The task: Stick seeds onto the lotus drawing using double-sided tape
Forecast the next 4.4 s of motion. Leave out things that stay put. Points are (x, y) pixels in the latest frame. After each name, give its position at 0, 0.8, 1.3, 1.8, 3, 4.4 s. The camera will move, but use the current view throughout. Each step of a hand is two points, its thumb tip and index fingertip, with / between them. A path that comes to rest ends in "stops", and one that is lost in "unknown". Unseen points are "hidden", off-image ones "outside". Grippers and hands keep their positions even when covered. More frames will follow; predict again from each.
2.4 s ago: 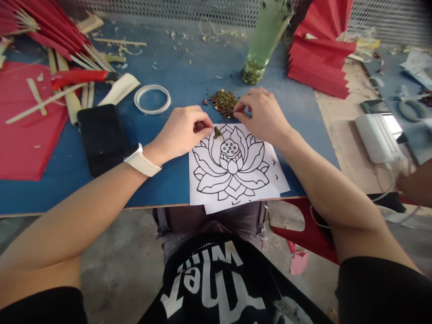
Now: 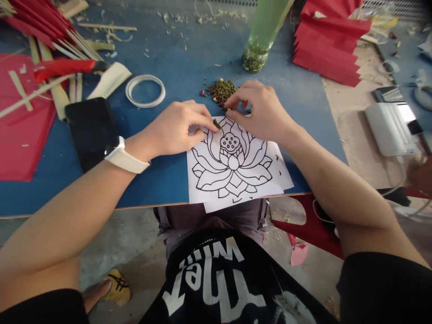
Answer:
small seed: hidden hidden (234, 109) (220, 124) (220, 127) hidden
left hand: (202, 131)/(218, 134) (199, 123)/(217, 126) (199, 122)/(214, 129) (197, 123)/(214, 127) (206, 129)/(218, 135) (205, 129)/(221, 137)
right hand: (223, 114)/(224, 112) (228, 109)/(227, 109) (232, 108)/(235, 110) (221, 123)/(221, 126) (218, 129)/(220, 129) (225, 110)/(232, 112)

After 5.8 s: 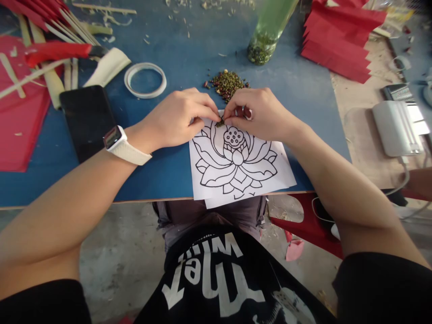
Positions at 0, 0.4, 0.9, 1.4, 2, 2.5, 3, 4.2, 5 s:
left hand: (201, 118)/(220, 125) (204, 120)/(222, 126) (205, 120)/(224, 124) (207, 122)/(224, 129) (205, 126)/(219, 133) (204, 132)/(229, 131) (201, 130)/(228, 128) (205, 118)/(215, 123) (215, 128)/(218, 134)
right hand: (223, 123)/(225, 122) (219, 123)/(225, 123) (220, 118)/(227, 119) (223, 122)/(228, 121) (214, 122)/(224, 122) (222, 111)/(228, 111) (227, 95)/(239, 95) (217, 127)/(218, 132) (216, 121)/(224, 123)

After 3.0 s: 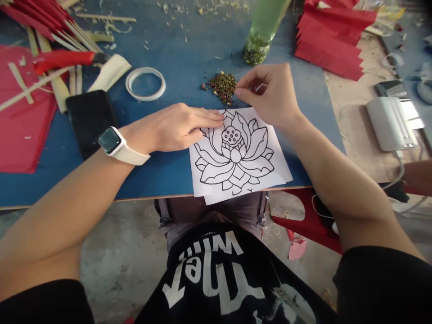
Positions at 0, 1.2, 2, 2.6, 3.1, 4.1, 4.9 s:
left hand: (200, 129)/(226, 127) (203, 118)/(213, 123) (213, 128)/(216, 134) (213, 128)/(216, 133) (211, 122)/(213, 127) (211, 128)/(213, 131) (210, 129)/(216, 132)
right hand: (224, 96)/(236, 96) (216, 127)/(216, 131) (215, 121)/(222, 122) (217, 112)/(226, 113) (231, 105)/(239, 107) (220, 124)/(217, 127) (217, 125)/(218, 125)

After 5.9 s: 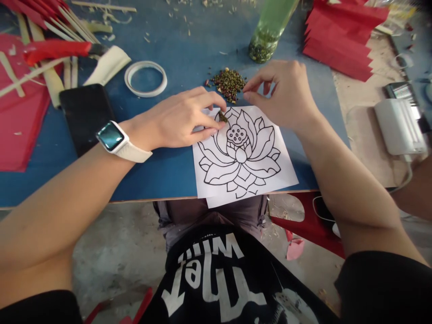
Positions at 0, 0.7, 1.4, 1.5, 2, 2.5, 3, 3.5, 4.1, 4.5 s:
left hand: (217, 130)/(222, 134) (200, 114)/(226, 112) (200, 117)/(222, 119) (200, 117)/(222, 118) (201, 117)/(222, 117) (201, 117)/(223, 118) (205, 118)/(221, 123) (207, 122)/(222, 130) (210, 127)/(224, 135) (208, 125)/(221, 137)
right hand: (245, 95)/(240, 97) (230, 103)/(234, 105) (226, 107)/(238, 107) (226, 108)/(237, 107) (232, 112)/(233, 116) (225, 123)/(223, 126) (230, 129)/(222, 135) (229, 128)/(220, 134) (231, 120)/(227, 124) (231, 122)/(227, 124)

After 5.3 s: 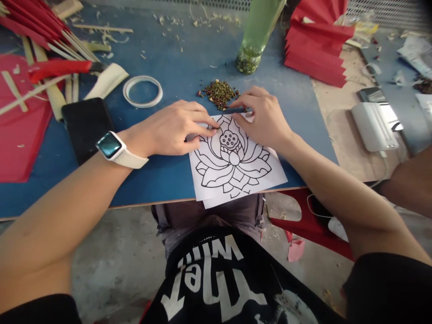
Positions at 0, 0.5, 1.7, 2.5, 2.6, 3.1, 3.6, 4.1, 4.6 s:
left hand: (199, 137)/(217, 141) (200, 136)/(221, 134) (193, 127)/(218, 125) (200, 131)/(220, 136) (199, 130)/(222, 135) (203, 132)/(219, 142) (194, 123)/(218, 126) (199, 126)/(215, 134) (199, 125)/(216, 135)
right hand: (228, 114)/(227, 109) (250, 106)/(243, 109) (223, 127)/(217, 129) (223, 133)/(214, 136) (225, 124)/(217, 127) (252, 107)/(247, 106) (249, 109)/(244, 109) (221, 129)/(216, 132) (216, 131)/(220, 130)

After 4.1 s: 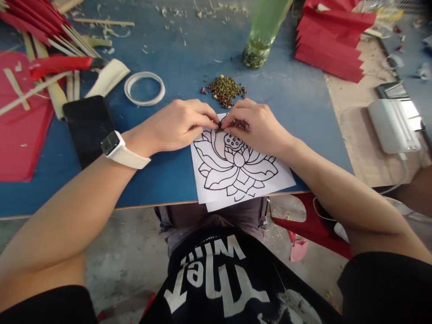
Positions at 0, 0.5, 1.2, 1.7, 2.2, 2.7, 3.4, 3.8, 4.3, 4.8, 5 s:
left hand: (202, 125)/(219, 134) (202, 124)/(219, 134) (202, 124)/(221, 132) (206, 129)/(223, 134) (205, 130)/(221, 135) (204, 128)/(219, 138) (205, 128)/(222, 136) (204, 129)/(225, 134) (204, 128)/(224, 133) (204, 127)/(223, 131) (200, 123)/(223, 120)
right hand: (225, 128)/(219, 131) (220, 130)/(224, 129) (220, 130)/(224, 128) (224, 125)/(227, 124) (221, 126)/(226, 126) (215, 128)/(224, 126) (217, 119)/(227, 120) (251, 105)/(253, 102) (240, 106)/(247, 108) (238, 109)/(238, 112) (231, 116)/(228, 120)

